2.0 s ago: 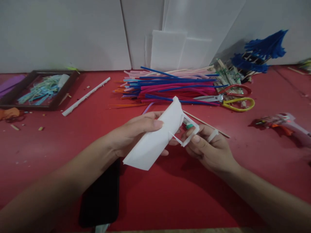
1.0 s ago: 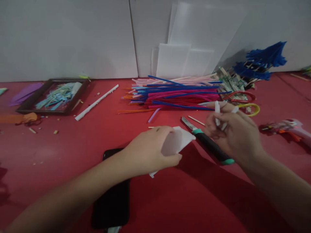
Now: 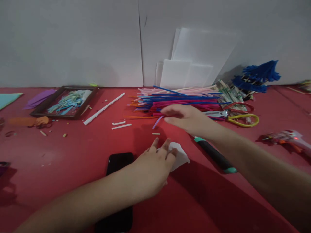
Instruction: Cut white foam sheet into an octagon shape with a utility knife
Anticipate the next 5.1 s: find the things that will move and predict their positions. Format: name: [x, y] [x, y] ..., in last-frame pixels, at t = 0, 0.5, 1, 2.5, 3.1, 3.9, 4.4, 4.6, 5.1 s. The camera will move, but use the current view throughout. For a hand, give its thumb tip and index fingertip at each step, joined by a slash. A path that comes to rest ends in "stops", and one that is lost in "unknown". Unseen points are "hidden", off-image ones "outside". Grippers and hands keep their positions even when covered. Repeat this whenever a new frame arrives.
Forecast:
white foam sheet: [177, 157] [185, 165] [178, 169] [186, 174] [187, 172] [175, 164] stops
black and green utility knife: [212, 153] [226, 163] [230, 182] [231, 192] [225, 191] [212, 181] [213, 182] [211, 182] [210, 181]
left hand: [164, 180]/[176, 152] [170, 194]/[179, 166] [180, 191]/[179, 167] [170, 183]/[172, 155] [184, 188]/[187, 166] [174, 171]/[179, 166] [176, 172]/[181, 166] [178, 174]/[181, 164] [177, 175]/[181, 166]
right hand: [164, 119]/[159, 114] [217, 160]/[206, 142] [216, 167]/[207, 163] [219, 181]/[204, 164] [214, 181]/[199, 162] [207, 176]/[187, 163] [207, 176]/[185, 162] stops

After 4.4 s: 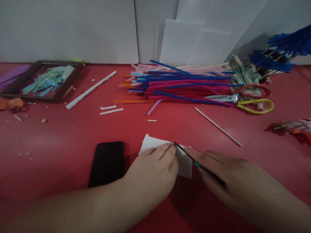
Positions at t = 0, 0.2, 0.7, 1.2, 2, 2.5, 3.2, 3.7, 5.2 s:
black and green utility knife: [211, 175] [208, 175] [208, 175] [208, 175] [210, 177] [221, 188] [235, 211] [211, 177] [206, 173]
left hand: [170, 164]/[176, 156] [172, 165]/[176, 154] [171, 166]/[176, 156] [172, 166]/[176, 156] [171, 163]/[176, 154] [171, 162]/[177, 155] [168, 161]/[175, 154] [162, 170]/[164, 144] [171, 172]/[178, 152]
right hand: [204, 167]/[181, 151] [205, 169]/[180, 150] [204, 168]/[179, 151] [204, 169]/[178, 148] [205, 169]/[180, 154] [215, 184]/[183, 158] [245, 210]/[218, 178] [200, 168]/[186, 143] [198, 165]/[179, 145]

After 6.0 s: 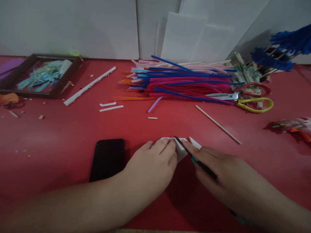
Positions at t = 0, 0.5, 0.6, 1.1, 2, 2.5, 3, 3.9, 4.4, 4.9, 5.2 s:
white foam sheet: [170, 150] [171, 150] [171, 150] [168, 150] [167, 150] [167, 151] [170, 159] [174, 164] stops
black and green utility knife: [207, 170] [206, 170] [206, 171] [196, 165] [197, 166] [212, 187] [223, 189] [205, 169] [200, 168] stops
white foam triangle: [195, 143] [195, 143] [195, 143] [195, 143] [195, 143] [195, 143] [199, 146] [211, 142] stops
white foam trapezoid: hidden hidden hidden hidden hidden [186, 146] [185, 141] [198, 134] stops
left hand: [167, 159]/[177, 148] [166, 158]/[176, 149] [166, 159]/[176, 149] [172, 163]/[177, 149] [168, 165]/[177, 148] [168, 167]/[177, 150] [162, 167]/[169, 150] [169, 184]/[172, 152] [169, 181]/[173, 150] stops
right hand: [201, 164]/[179, 140] [200, 163]/[179, 141] [199, 163]/[179, 140] [205, 167]/[182, 143] [205, 168]/[180, 146] [222, 191]/[199, 162] [215, 181]/[199, 154] [195, 160]/[180, 140] [190, 160]/[174, 145] stops

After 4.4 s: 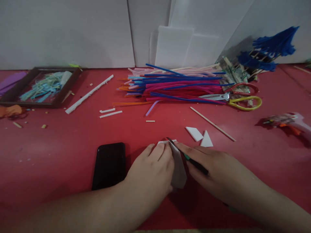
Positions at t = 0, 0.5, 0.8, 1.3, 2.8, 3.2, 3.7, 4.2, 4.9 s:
black and green utility knife: [198, 166] [199, 167] [199, 168] [202, 170] [223, 197] [201, 169] [199, 169] [201, 169] [202, 171]
small white foam triangle: hidden hidden hidden hidden hidden hidden hidden [176, 140] [190, 135]
left hand: [170, 182]/[172, 151] [170, 183]/[172, 152] [170, 182]/[172, 151] [169, 175]/[171, 152] [171, 188]/[173, 153] [162, 196]/[168, 146] [167, 171]/[171, 155] [169, 180]/[172, 154] [164, 182]/[166, 146]
right hand: [189, 159]/[172, 146] [190, 159]/[174, 147] [190, 160]/[174, 145] [191, 161]/[173, 150] [223, 193]/[202, 167] [194, 162]/[177, 145] [193, 162]/[176, 147] [194, 161]/[177, 144] [195, 163]/[181, 144]

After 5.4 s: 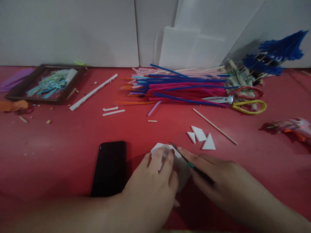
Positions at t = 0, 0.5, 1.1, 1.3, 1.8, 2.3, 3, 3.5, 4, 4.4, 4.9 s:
white foam sheet: [171, 166] [172, 165] [172, 165] [172, 165] [172, 165] [171, 165] [173, 165] [172, 165] [176, 167] [175, 158] [174, 159]
black and green utility knife: [202, 174] [200, 173] [200, 173] [200, 172] [198, 172] [197, 174] [209, 190] [215, 195] [234, 202] [214, 180] [205, 170]
narrow white foam sliver: hidden hidden hidden hidden hidden hidden hidden [180, 154] [211, 158] [213, 161] [213, 161]
left hand: [181, 198]/[173, 167] [177, 194]/[177, 164] [171, 176]/[173, 160] [171, 172]/[174, 154] [170, 170]/[172, 156] [168, 170]/[172, 155] [169, 172]/[172, 157] [174, 181]/[172, 156] [161, 169]/[172, 156] [163, 163]/[169, 151] [168, 169]/[171, 157]
right hand: [195, 167]/[177, 151] [192, 166]/[175, 153] [191, 166]/[174, 151] [190, 165]/[173, 150] [190, 165]/[172, 149] [191, 166]/[170, 150] [215, 187]/[179, 158] [226, 200]/[198, 173] [227, 193]/[205, 164] [205, 172]/[189, 151] [197, 165]/[178, 152]

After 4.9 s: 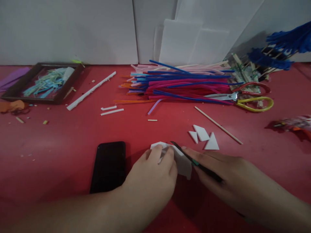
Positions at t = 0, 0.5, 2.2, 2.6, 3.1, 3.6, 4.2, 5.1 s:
black and green utility knife: [208, 172] [207, 175] [220, 198] [235, 216] [239, 184] [211, 185] [208, 185] [206, 186]
long white foam wedge: hidden hidden [184, 153] [193, 161] [199, 148] [206, 141] stops
left hand: [169, 170]/[172, 158] [169, 169]/[173, 156] [166, 165]/[172, 156] [162, 167]/[172, 157] [156, 168]/[167, 165] [169, 175]/[176, 162] [167, 174]/[176, 164] [170, 176]/[176, 165]
right hand: [199, 166]/[179, 152] [198, 168]/[180, 160] [225, 197]/[190, 168] [241, 213]/[209, 179] [228, 173]/[208, 153] [203, 176]/[182, 155] [201, 175]/[178, 153] [204, 178]/[179, 152]

